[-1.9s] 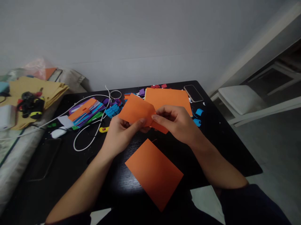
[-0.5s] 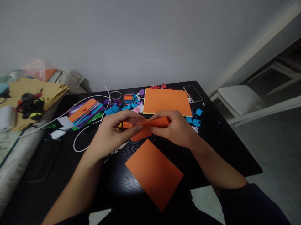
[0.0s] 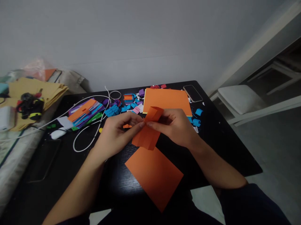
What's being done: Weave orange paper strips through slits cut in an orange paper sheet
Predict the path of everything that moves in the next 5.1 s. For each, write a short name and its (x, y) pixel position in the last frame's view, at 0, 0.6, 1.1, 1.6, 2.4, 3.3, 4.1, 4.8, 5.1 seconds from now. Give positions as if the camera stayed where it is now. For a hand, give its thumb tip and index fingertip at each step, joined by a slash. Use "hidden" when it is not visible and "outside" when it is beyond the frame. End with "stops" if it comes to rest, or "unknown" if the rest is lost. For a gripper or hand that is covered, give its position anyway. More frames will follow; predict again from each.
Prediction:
small folded orange paper: (148, 129) (151, 125) (149, 128) (150, 123) (148, 119) (147, 123) (143, 127) (141, 127) (149, 114)
left hand: (144, 123)/(144, 124) (139, 120)/(139, 121) (143, 121)/(145, 122) (138, 117)/(139, 118) (142, 121)/(139, 117) (133, 117)/(137, 117) (142, 120)/(141, 121) (131, 112)/(130, 116) (130, 106)/(132, 106)
right hand: (145, 124)/(145, 121) (149, 119)/(149, 115) (146, 122)/(146, 120) (150, 117)/(150, 113) (151, 120)/(151, 109) (154, 116)/(151, 116) (147, 125)/(148, 119) (146, 126)/(147, 126) (149, 113)/(151, 109)

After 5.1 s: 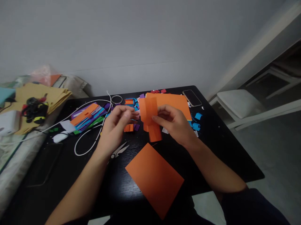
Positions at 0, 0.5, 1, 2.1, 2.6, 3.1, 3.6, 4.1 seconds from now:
small folded orange paper: (150, 119) (146, 121) (144, 126) (145, 122) (146, 120) (149, 131) stops
left hand: (132, 111)/(134, 111) (142, 122)/(140, 119) (139, 123)/(141, 121) (138, 121)/(137, 123) (144, 123)/(141, 122) (140, 123)/(143, 124) (145, 127)/(142, 118) (144, 126)/(145, 125)
right hand: (150, 117)/(152, 113) (148, 123)/(149, 116) (154, 121)/(148, 119) (163, 105)/(162, 108) (145, 122)/(147, 119) (152, 120)/(148, 122) (149, 125)/(154, 120) (148, 126)/(148, 120)

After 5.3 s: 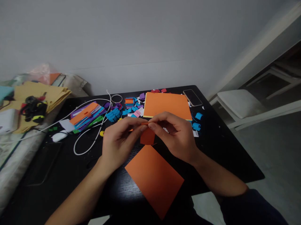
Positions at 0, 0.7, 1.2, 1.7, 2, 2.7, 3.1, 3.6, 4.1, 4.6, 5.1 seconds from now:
small folded orange paper: (148, 133) (144, 132) (143, 132) (149, 125) (147, 126) (148, 133) (147, 125) (147, 130) (147, 133) stops
left hand: (145, 127)/(148, 123) (141, 121)/(142, 122) (140, 118)/(142, 123) (145, 123)/(145, 121) (146, 125)/(144, 122) (138, 125)/(146, 125) (147, 125)/(146, 125) (147, 128)/(148, 128) stops
right hand: (150, 126)/(150, 125) (152, 127)/(147, 119) (151, 130)/(143, 122) (150, 120)/(152, 115) (148, 124)/(149, 117) (152, 123)/(148, 121) (150, 125)/(149, 116) (150, 123)/(149, 123) (150, 125)/(148, 126) stops

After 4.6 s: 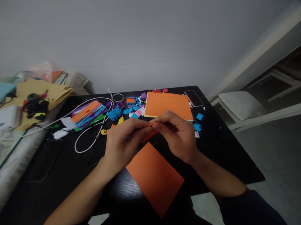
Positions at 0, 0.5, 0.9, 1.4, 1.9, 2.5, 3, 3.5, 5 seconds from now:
small folded orange paper: (149, 132) (149, 132) (147, 128) (150, 129) (152, 130) (149, 124) (145, 126) (149, 127) (150, 135)
left hand: (149, 127)/(151, 128) (150, 128)/(151, 128) (144, 123)/(144, 126) (146, 125)/(145, 118) (145, 125)/(147, 118) (153, 133)/(151, 115) (145, 130)/(154, 116) (140, 125)/(141, 113) (139, 125)/(147, 125)
right hand: (152, 124)/(151, 125) (153, 123)/(151, 125) (152, 122)/(153, 118) (152, 124)/(151, 118) (152, 122)/(155, 114) (150, 123)/(151, 116) (149, 126)/(150, 115) (153, 124)/(151, 115) (156, 124)/(155, 123)

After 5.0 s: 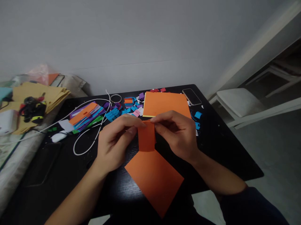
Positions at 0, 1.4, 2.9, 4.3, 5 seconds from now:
left hand: (135, 126)/(143, 126) (146, 128)/(146, 127) (142, 125)/(143, 127) (139, 122)/(139, 127) (145, 126)/(143, 132)
right hand: (152, 124)/(151, 123) (150, 126)/(148, 125) (150, 121)/(151, 125) (149, 117)/(153, 129) (145, 124)/(149, 129)

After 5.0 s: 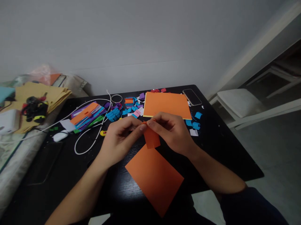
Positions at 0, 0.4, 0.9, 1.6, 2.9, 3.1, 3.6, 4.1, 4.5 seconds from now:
small folded orange paper: (151, 136) (150, 137) (150, 140) (149, 140) (145, 130) (147, 131) (147, 123) (146, 127) (146, 124)
left hand: (146, 125)/(143, 132) (145, 127)/(143, 135) (146, 129)/(141, 140) (143, 128)/(137, 141) (139, 118)/(136, 130) (141, 118)/(137, 132) (142, 122)/(143, 118) (142, 122)/(144, 120) (143, 123)/(142, 118)
right hand: (146, 123)/(150, 129) (146, 125)/(151, 132) (145, 127)/(152, 136) (144, 127)/(149, 135) (150, 122)/(145, 113) (148, 125)/(144, 116) (147, 122)/(146, 117) (148, 123)/(148, 120) (147, 123)/(147, 119)

